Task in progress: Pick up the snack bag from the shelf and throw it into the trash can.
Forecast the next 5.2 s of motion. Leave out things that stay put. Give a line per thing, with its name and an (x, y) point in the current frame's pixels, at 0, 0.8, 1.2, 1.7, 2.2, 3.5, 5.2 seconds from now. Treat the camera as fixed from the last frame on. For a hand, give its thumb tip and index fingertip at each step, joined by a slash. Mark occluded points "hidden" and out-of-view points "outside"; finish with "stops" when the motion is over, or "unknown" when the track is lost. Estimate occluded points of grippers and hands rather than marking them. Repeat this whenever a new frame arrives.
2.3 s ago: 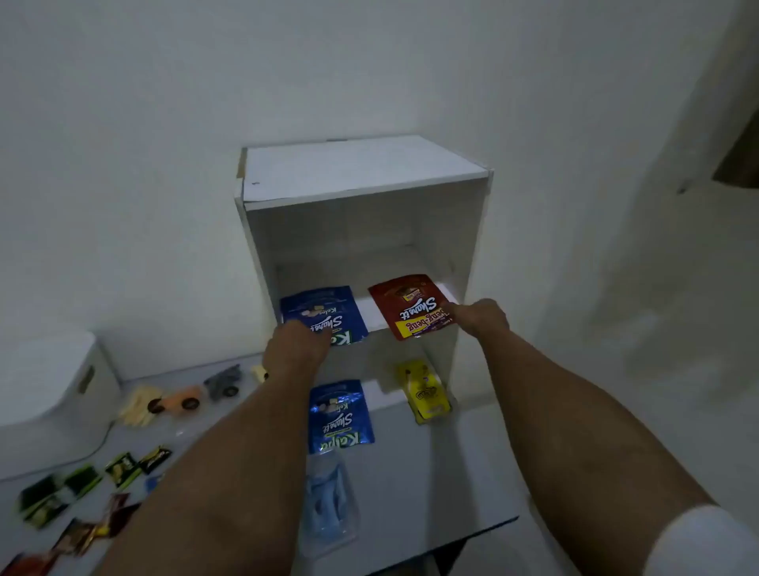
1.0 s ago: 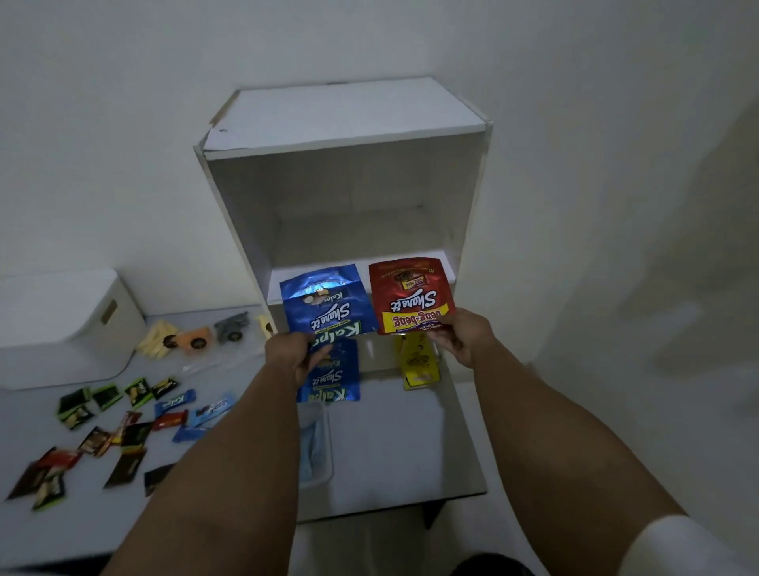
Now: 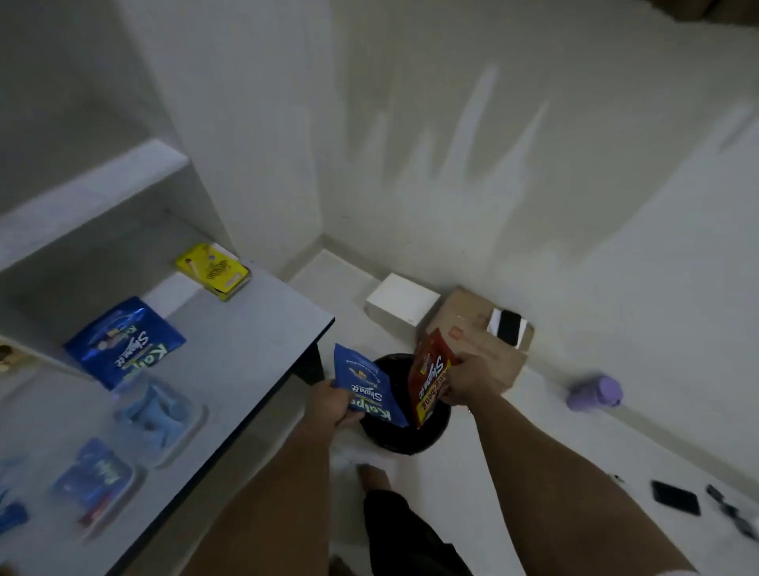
red Beng-Beng snack pouch: (429, 374) (390, 405) (390, 405) (390, 405) (390, 405) (390, 405) hidden
blue Kalpa snack pouch: (125, 341) (125, 341) (125, 341) (125, 341) (143, 354) (191, 331) (383, 417)
yellow snack box: (213, 270) (213, 270) (213, 270) (213, 270) (220, 274) (248, 291) (398, 404)
left hand: (355, 399)/(355, 390) (406, 383)/(396, 384) (360, 353)/(351, 355) (177, 352)/(168, 363) (136, 345)/(111, 364) (144, 332)/(141, 327) (356, 358)/(356, 360)
right hand: (444, 376)/(441, 373) (425, 374)/(432, 364) (387, 348)/(397, 335) (270, 314)/(283, 296) (215, 277)/(235, 271) (235, 281)/(232, 283) (415, 340)/(420, 341)

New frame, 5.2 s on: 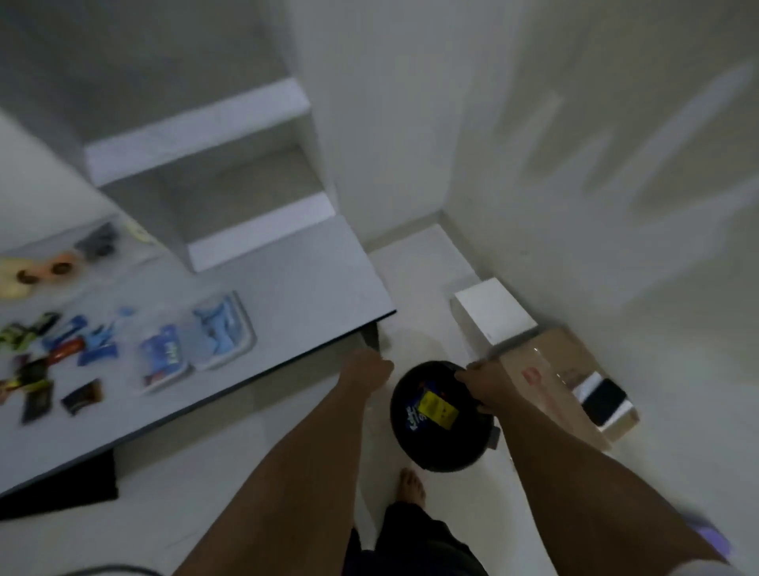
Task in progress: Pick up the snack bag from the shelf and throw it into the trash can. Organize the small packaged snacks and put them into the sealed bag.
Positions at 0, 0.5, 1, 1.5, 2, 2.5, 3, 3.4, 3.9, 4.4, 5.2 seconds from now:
clear zip bag of pale yellow snacks: (14, 278) (14, 278) (14, 278) (14, 278) (14, 278) (14, 278) (18, 271) (21, 271) outside outside outside
left hand: (388, 364)/(385, 368) (163, 371)/(166, 371) outside outside outside (14, 290)/(21, 307) (14, 278)/(26, 294) (36, 282)/(37, 301) outside/(3, 287) outside outside
right hand: (459, 374)/(464, 379) (278, 341)/(290, 328) (105, 385)/(99, 392) (95, 366)/(102, 367) (37, 296)/(44, 294) (36, 290)/(37, 277) (40, 283)/(49, 264) (53, 290)/(62, 270) (44, 290)/(52, 267) outside outside

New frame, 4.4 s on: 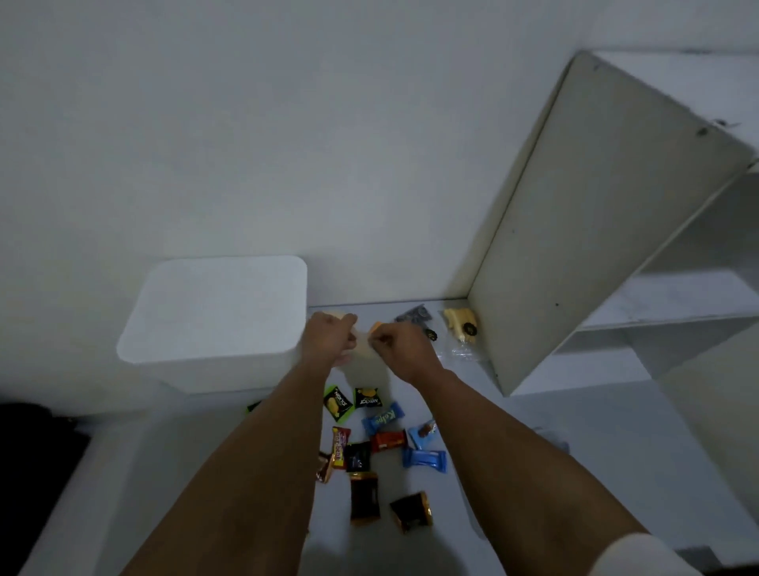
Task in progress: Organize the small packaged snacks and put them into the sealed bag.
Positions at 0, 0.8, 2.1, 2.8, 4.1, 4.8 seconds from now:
clear zip bag of pale yellow snacks: (356, 344) (371, 352) (364, 326) (361, 346) (355, 352) (414, 344)
left hand: (356, 315)/(350, 331) (341, 353)/(325, 351) (337, 315)/(332, 332) (341, 321)/(356, 294) (345, 297)/(348, 302) (412, 289)/(417, 295)
right hand: (374, 342)/(371, 346) (409, 341)/(397, 335) (392, 314)/(391, 301) (390, 322)/(384, 314) (378, 312)/(384, 312) (438, 296)/(438, 298)

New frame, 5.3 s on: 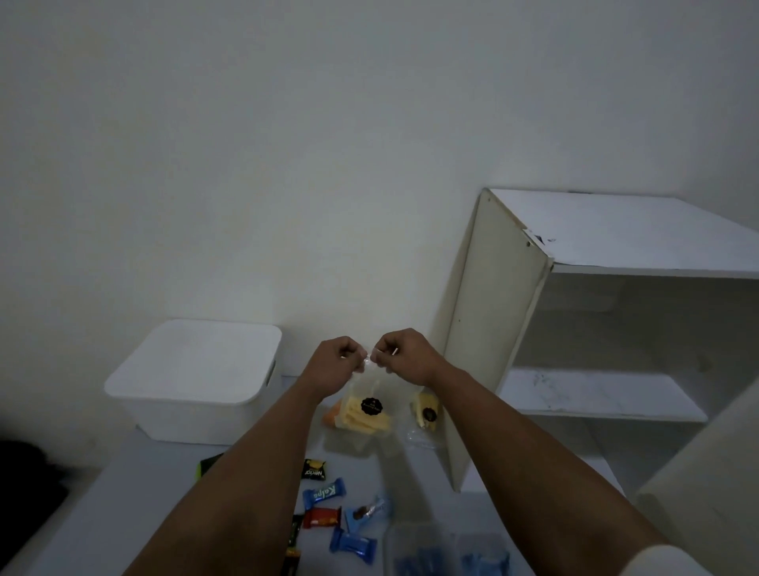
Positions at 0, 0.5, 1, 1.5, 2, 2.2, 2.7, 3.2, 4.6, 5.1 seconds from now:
clear zip bag of pale yellow snacks: (368, 404) (374, 403) (378, 398) (369, 404) (363, 406) (352, 408) (325, 409) (263, 407) (264, 404) (331, 388)
left hand: (360, 354)/(364, 359) (366, 353)/(368, 357) (370, 356)/(373, 357) (363, 360)/(367, 359) (363, 359)/(361, 362) (359, 358)/(357, 359) (328, 357)/(327, 357) (272, 351)/(275, 351) (264, 348)/(270, 353) (312, 333)/(319, 344)
right hand: (375, 356)/(378, 362) (382, 355)/(386, 359) (387, 352)/(390, 357) (384, 359)/(388, 361) (377, 357)/(380, 362) (369, 358)/(373, 363) (348, 358)/(348, 360) (302, 356)/(300, 361) (279, 354)/(282, 360) (363, 343)/(358, 345)

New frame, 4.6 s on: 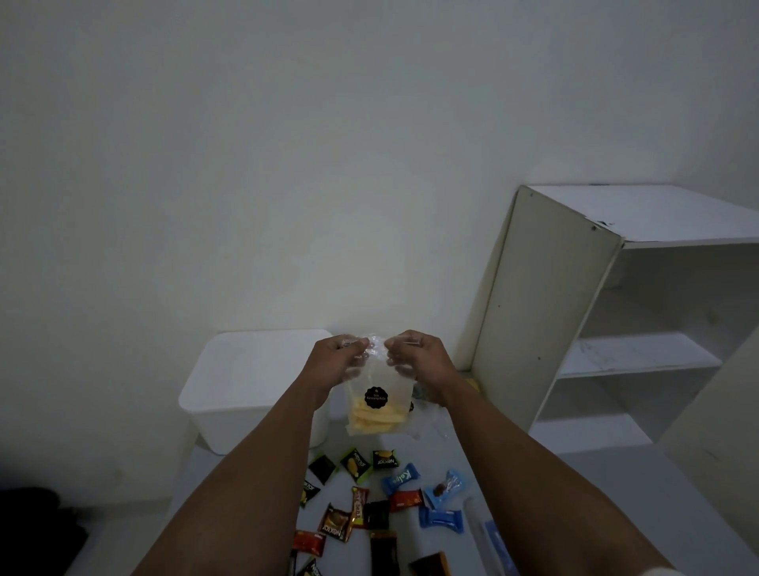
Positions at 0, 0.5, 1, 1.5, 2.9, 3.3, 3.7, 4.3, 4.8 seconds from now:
clear zip bag of pale yellow snacks: (377, 392) (428, 371) (456, 367) (459, 378) (449, 382) (448, 377) (450, 362) (450, 362) (418, 373)
left hand: (368, 341)/(369, 346) (399, 325)/(407, 334) (424, 326)/(432, 330) (436, 336)/(441, 342) (431, 337)/(439, 344) (425, 334)/(431, 343) (424, 322)/(432, 328) (422, 320)/(426, 322) (401, 376)/(397, 383)
right hand: (385, 344)/(387, 350) (449, 328)/(442, 331) (476, 324)/(467, 328) (473, 344)/(473, 350) (459, 349)/(460, 354) (462, 345)/(462, 351) (469, 327)/(464, 333) (463, 328)/(459, 333) (432, 367)/(428, 369)

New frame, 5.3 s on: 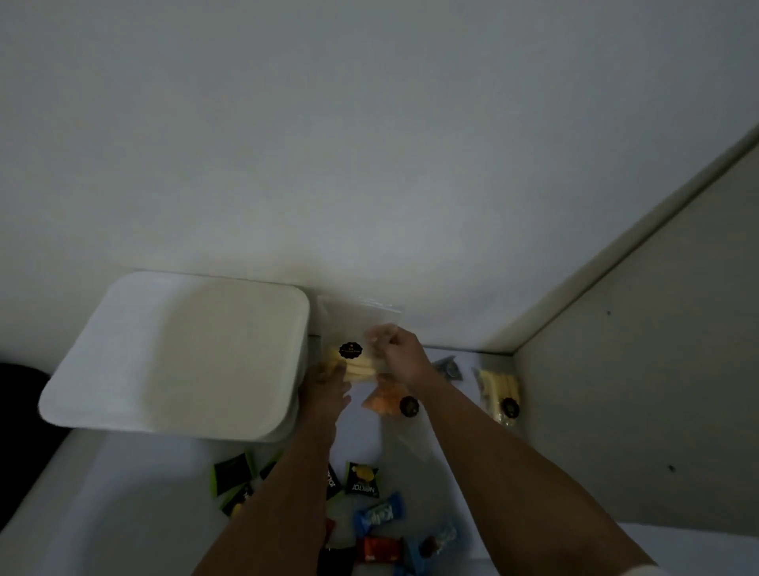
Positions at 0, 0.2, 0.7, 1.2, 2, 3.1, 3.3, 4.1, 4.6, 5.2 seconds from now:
clear zip bag of orange snacks: (394, 403) (394, 403) (394, 403) (404, 405) (441, 438) (493, 471) (519, 486) stops
left hand: (345, 367)/(344, 369) (341, 365)/(325, 364) (358, 387)/(356, 384) (393, 416)/(390, 419) (440, 418)/(429, 434) (484, 482)/(491, 424) (513, 459)/(521, 465) (519, 439)/(527, 461) (529, 437)/(533, 464) (532, 441)/(536, 460)
right hand: (376, 340)/(365, 338) (369, 333)/(359, 339) (413, 362)/(409, 352) (449, 447)/(444, 445) (448, 443)/(445, 439) (553, 506)/(528, 450) (582, 470)/(561, 456) (552, 455)/(548, 432) (549, 429)/(547, 436) (554, 440)/(558, 450)

